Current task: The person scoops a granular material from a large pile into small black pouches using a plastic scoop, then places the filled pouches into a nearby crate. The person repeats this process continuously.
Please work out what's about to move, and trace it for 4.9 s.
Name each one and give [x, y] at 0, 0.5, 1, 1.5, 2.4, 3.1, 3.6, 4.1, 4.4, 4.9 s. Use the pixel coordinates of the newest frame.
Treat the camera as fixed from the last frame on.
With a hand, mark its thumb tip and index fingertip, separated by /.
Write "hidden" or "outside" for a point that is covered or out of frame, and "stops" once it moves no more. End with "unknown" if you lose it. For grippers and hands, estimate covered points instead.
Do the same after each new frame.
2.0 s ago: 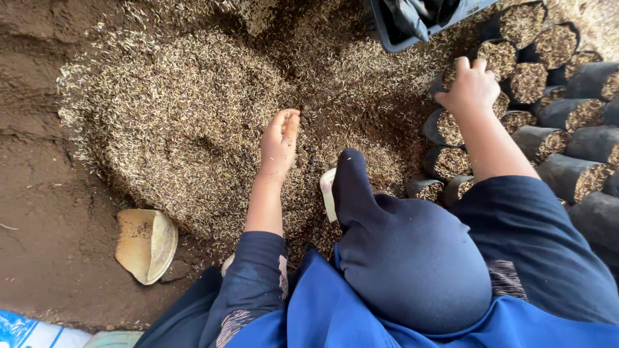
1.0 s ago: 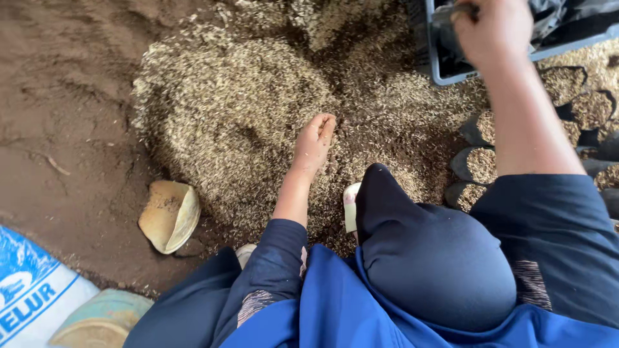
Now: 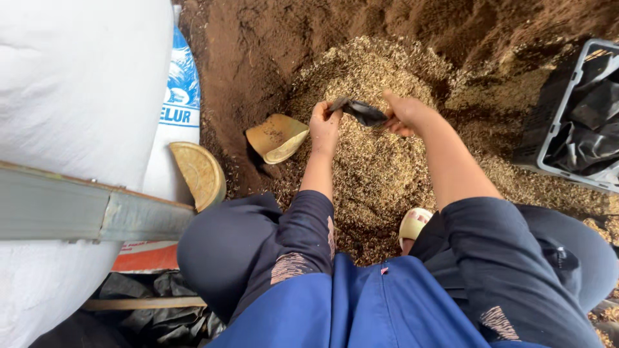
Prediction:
empty black plastic pouch: [362, 112] [369, 120] [374, 129] [376, 137] [373, 246] stops
black plastic pouch: hidden hidden hidden hidden hidden hidden [455, 80] [358, 108] [358, 109] [367, 121]
left hand: [340, 109]/[337, 104] [347, 124]/[348, 120] [356, 120]/[355, 115] [359, 123]/[358, 124] [374, 132]/[372, 131] [391, 132]/[392, 131] [402, 108]/[403, 114] [341, 111]/[343, 112] [340, 110]/[340, 109] [349, 120]/[346, 125]
right hand: [382, 89]/[383, 120] [385, 106]/[383, 111] [387, 116]/[382, 118] [387, 121]/[379, 122] [365, 192]/[382, 188] outside [474, 65]/[481, 61] [371, 108]/[372, 108] [373, 105]/[373, 111] [385, 102]/[373, 115]

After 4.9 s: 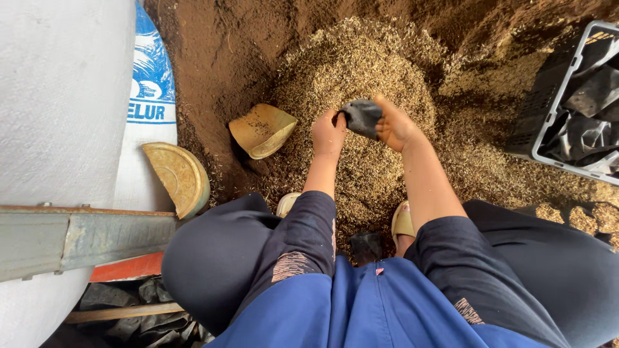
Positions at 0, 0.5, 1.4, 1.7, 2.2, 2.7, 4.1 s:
black plastic pouch: [362, 118] [368, 123] [355, 129] [357, 120] [359, 115] [350, 105] [361, 113]
left hand: [342, 116]/[338, 121] [347, 118]/[346, 116] [339, 115]/[339, 116] [342, 114]/[336, 110] [348, 107]/[349, 100] [340, 95]/[338, 98] [349, 103]/[346, 102]
right hand: [381, 98]/[368, 111] [378, 105]/[364, 110] [349, 153]/[349, 147] [376, 94]/[351, 102] [364, 87]/[354, 100] [361, 122]/[372, 94] [376, 111]/[381, 102]

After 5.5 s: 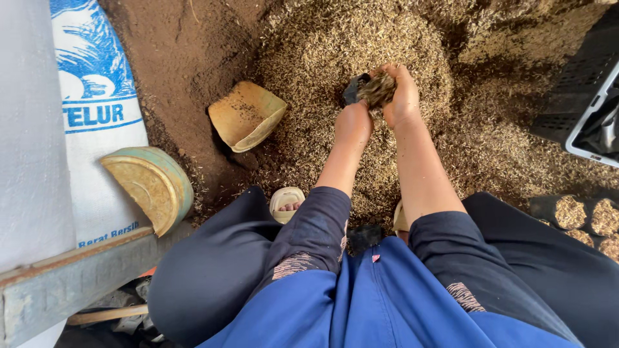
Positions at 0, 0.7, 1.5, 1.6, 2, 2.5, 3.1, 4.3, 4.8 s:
black plastic pouch: [358, 92] [373, 101] [373, 104] [375, 103] [370, 108] [387, 110] [380, 116] [370, 107] [378, 103]
left hand: [360, 114]/[365, 102] [357, 109]/[359, 108] [365, 118]/[354, 99] [365, 122]/[354, 99] [359, 97]/[352, 95] [383, 96]/[382, 94] [376, 103]/[373, 100] [358, 116]/[355, 111] [366, 86]/[366, 90]
right hand: [393, 69]/[387, 71] [383, 92]/[395, 87] [360, 66]/[365, 40] [359, 58]/[374, 30] [377, 80]/[385, 70] [374, 138]/[381, 105] [362, 139]/[378, 122] [390, 107]/[382, 92] [379, 126]/[368, 103]

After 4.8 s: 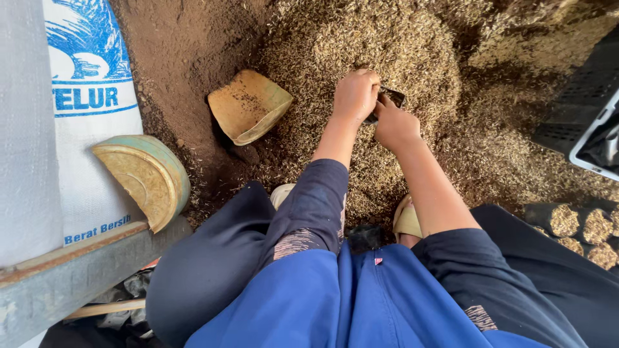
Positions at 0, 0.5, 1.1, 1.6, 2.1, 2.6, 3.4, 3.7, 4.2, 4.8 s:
black plastic pouch: [386, 102] [384, 100] [386, 106] [378, 99] [372, 102] [369, 102] [377, 103] [381, 108] [382, 107] [370, 108]
left hand: [375, 84]/[375, 88] [377, 85]/[375, 87] [385, 117]/[359, 108] [376, 110]/[367, 130] [372, 113]/[368, 123] [368, 114]/[368, 126] [373, 112]/[367, 130] [375, 119]/[369, 134] [376, 118]/[373, 130] [366, 99]/[360, 99]
right hand: [386, 127]/[376, 102] [383, 119]/[382, 114] [396, 121]/[418, 110] [398, 89]/[393, 75] [398, 100]/[381, 78] [382, 106]/[379, 100] [399, 125]/[394, 128] [390, 62]/[405, 47] [387, 64]/[394, 43] [384, 117]/[387, 91]

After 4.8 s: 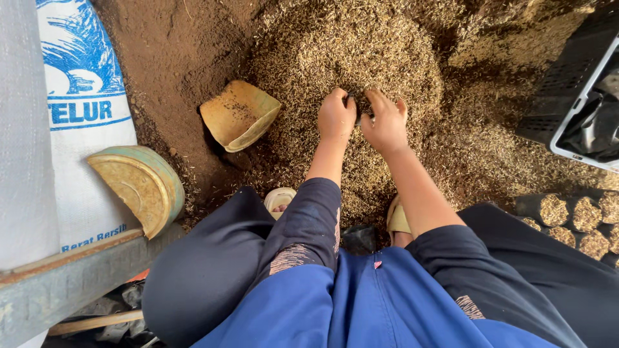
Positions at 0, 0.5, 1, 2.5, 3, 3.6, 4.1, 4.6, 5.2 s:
black plastic pouch: [356, 106] [368, 105] [334, 67] [353, 89] [348, 85] [350, 94] [347, 92] [346, 95] [349, 90]
left hand: [351, 98]/[346, 98] [350, 103]/[349, 107] [309, 61]/[312, 63] [336, 92]/[331, 82] [335, 98]/[333, 106] [342, 100]/[332, 113] [334, 90]/[325, 94] [333, 92]/[329, 95] [345, 82]/[338, 78]
right hand: [369, 114]/[371, 90] [358, 131]/[358, 104] [339, 113]/[346, 83] [372, 84]/[373, 80] [359, 113]/[340, 85] [377, 100]/[371, 76] [361, 73]/[357, 65] [341, 117]/[344, 89] [357, 82]/[368, 73]

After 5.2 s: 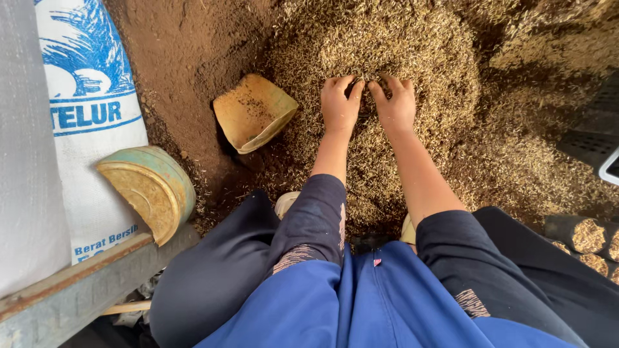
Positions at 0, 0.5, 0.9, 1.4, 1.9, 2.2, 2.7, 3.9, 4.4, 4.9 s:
black plastic pouch: [366, 91] [371, 90] [364, 97] [356, 101] [359, 102] [367, 96] [366, 99] [363, 97] [547, 119] [559, 213]
left hand: [362, 82]/[355, 77] [356, 79]/[344, 84] [355, 100]/[347, 112] [349, 102]/[345, 108] [352, 105]/[346, 109] [357, 82]/[349, 72] [361, 82]/[357, 78] [338, 72]/[341, 86] [454, 93]/[460, 94] [475, 137]/[473, 142]
right hand: [375, 82]/[387, 73] [400, 88]/[403, 80] [393, 100]/[393, 92] [371, 105]/[359, 79] [364, 127]/[359, 91] [378, 86]/[383, 70] [371, 85]/[383, 73] [365, 116]/[360, 77] [536, 143]/[565, 91] [546, 223]/[583, 201]

